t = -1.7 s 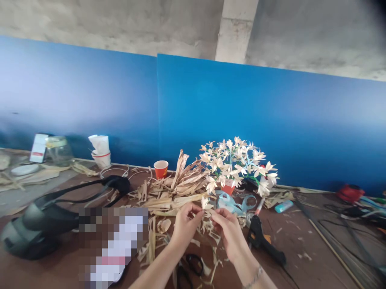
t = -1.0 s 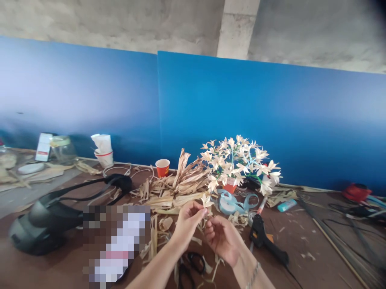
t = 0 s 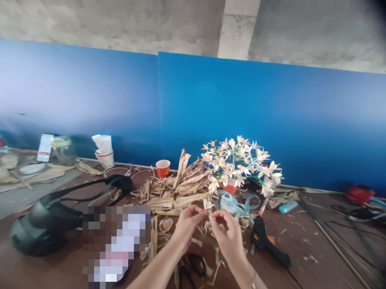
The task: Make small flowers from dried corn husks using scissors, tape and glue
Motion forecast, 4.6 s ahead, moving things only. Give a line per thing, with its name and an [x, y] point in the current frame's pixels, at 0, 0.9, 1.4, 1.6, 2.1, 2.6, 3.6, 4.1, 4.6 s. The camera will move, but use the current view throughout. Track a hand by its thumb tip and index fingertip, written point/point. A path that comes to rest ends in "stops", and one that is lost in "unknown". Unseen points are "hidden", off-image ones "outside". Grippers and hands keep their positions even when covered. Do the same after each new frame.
small corn husk flower: [208, 206] [210, 209] [210, 210] [210, 210] [211, 209] [212, 214] stops
left hand: [208, 212]/[204, 215] [214, 217]/[208, 221] [215, 218]/[210, 221] [214, 218]/[210, 221] [210, 215]/[207, 216] [209, 221]/[210, 217] [208, 217]/[207, 221] stops
right hand: [212, 219]/[210, 220] [215, 215]/[213, 215] [216, 215]/[214, 215] [216, 216]/[213, 216] [222, 214]/[220, 213] [217, 218]/[217, 225] [216, 222]/[216, 220] [217, 222]/[216, 219] [216, 216]/[215, 223]

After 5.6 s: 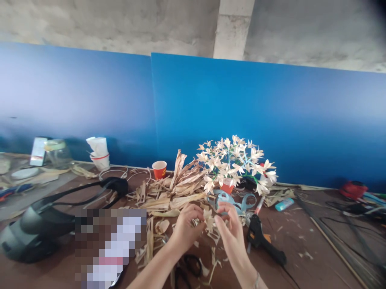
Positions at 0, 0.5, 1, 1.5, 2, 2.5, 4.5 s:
black scissors: [186, 266] [186, 266] [186, 266] [186, 266] [186, 266] [186, 266] [202, 245]
left hand: [203, 222]/[205, 225] [203, 219]/[204, 224] [203, 219]/[204, 223] [204, 218]/[205, 221] [203, 218]/[205, 215] [184, 198]/[187, 196] [155, 186]/[165, 181]
right hand: [216, 217]/[216, 216] [209, 225]/[208, 227] [208, 227]/[205, 223] [214, 217]/[212, 220] [213, 215]/[212, 222] [216, 208]/[214, 211] [210, 253]/[204, 243]

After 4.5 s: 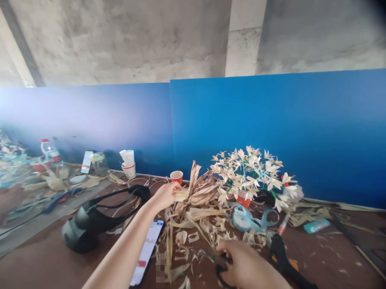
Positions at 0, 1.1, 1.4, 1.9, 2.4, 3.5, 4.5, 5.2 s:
black scissors: [218, 261] [226, 223] [222, 228] [205, 238] [208, 236] [210, 237] [213, 239] [212, 242]
dried corn husk piece: [180, 195] [204, 208] [199, 207] [187, 200] [190, 200] hidden [194, 205] [194, 205]
left hand: [173, 195]/[182, 191] [211, 216]/[211, 215] [202, 210]/[204, 213] [193, 204]/[191, 210] [197, 208]/[196, 212] unknown
right hand: [227, 271]/[220, 258] [218, 223]/[222, 215] [217, 224]/[220, 215] [196, 244]/[200, 245] [200, 238]/[204, 240] [202, 238]/[206, 242] [204, 247]/[209, 246] [204, 251]/[209, 252]

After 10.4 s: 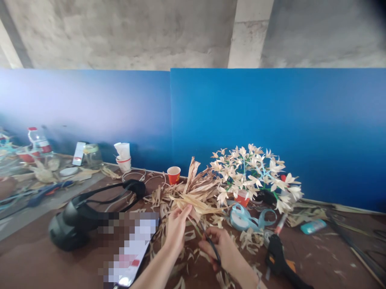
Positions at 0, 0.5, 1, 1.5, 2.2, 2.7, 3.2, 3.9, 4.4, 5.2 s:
black scissors: [207, 238] [206, 238] [219, 231] [215, 237] [205, 241] [205, 237] [206, 237] [207, 239] [208, 240] [209, 244]
dried corn husk piece: [191, 202] [189, 201] [199, 209] [181, 197] [181, 197] [187, 199] [188, 199] [190, 200] [191, 202] [192, 202]
left hand: [191, 206]/[190, 213] [188, 204]/[188, 207] [203, 214]/[204, 212] [184, 200]/[183, 200] [183, 201]/[181, 203] [190, 204]/[190, 205] [191, 203]/[190, 207] [191, 203]/[189, 209] [191, 206]/[191, 208] [193, 206]/[192, 210]
right hand: [197, 244]/[203, 244] [198, 247]/[202, 245] [208, 225]/[214, 218] [207, 232]/[209, 224] [197, 247]/[197, 245] [196, 244]/[199, 246] [197, 243]/[201, 245] [198, 246]/[202, 247] [200, 250]/[204, 250] [202, 253]/[204, 254]

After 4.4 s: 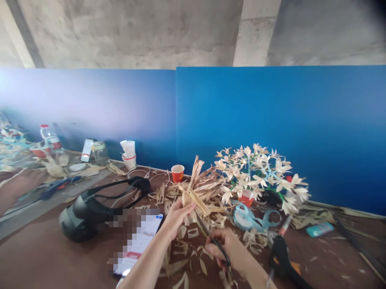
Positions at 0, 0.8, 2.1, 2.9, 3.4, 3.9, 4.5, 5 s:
dried corn husk piece: [195, 200] [196, 200] [193, 197] [193, 197] [192, 195] [197, 201] [200, 206] [200, 206]

